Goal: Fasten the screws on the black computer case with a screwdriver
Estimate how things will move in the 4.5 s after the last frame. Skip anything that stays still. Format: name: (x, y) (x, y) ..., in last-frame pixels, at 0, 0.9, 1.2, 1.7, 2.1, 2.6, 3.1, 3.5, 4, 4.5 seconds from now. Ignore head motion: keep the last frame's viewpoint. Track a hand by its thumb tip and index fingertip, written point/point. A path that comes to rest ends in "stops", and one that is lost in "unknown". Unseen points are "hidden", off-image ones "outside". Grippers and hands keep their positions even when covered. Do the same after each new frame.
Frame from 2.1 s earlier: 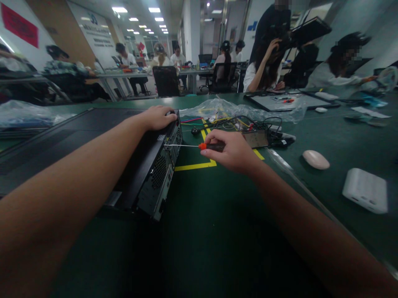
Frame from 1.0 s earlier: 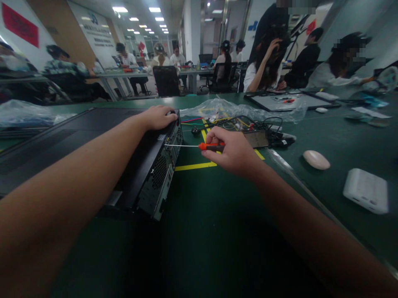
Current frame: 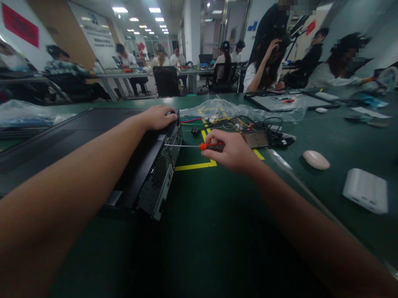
right hand: (203, 153)/(207, 148) (202, 149)/(205, 149) (201, 147)/(204, 152) (199, 147)/(207, 156) (205, 155)/(207, 148) (203, 153)/(205, 148) (202, 152)/(204, 148) stops

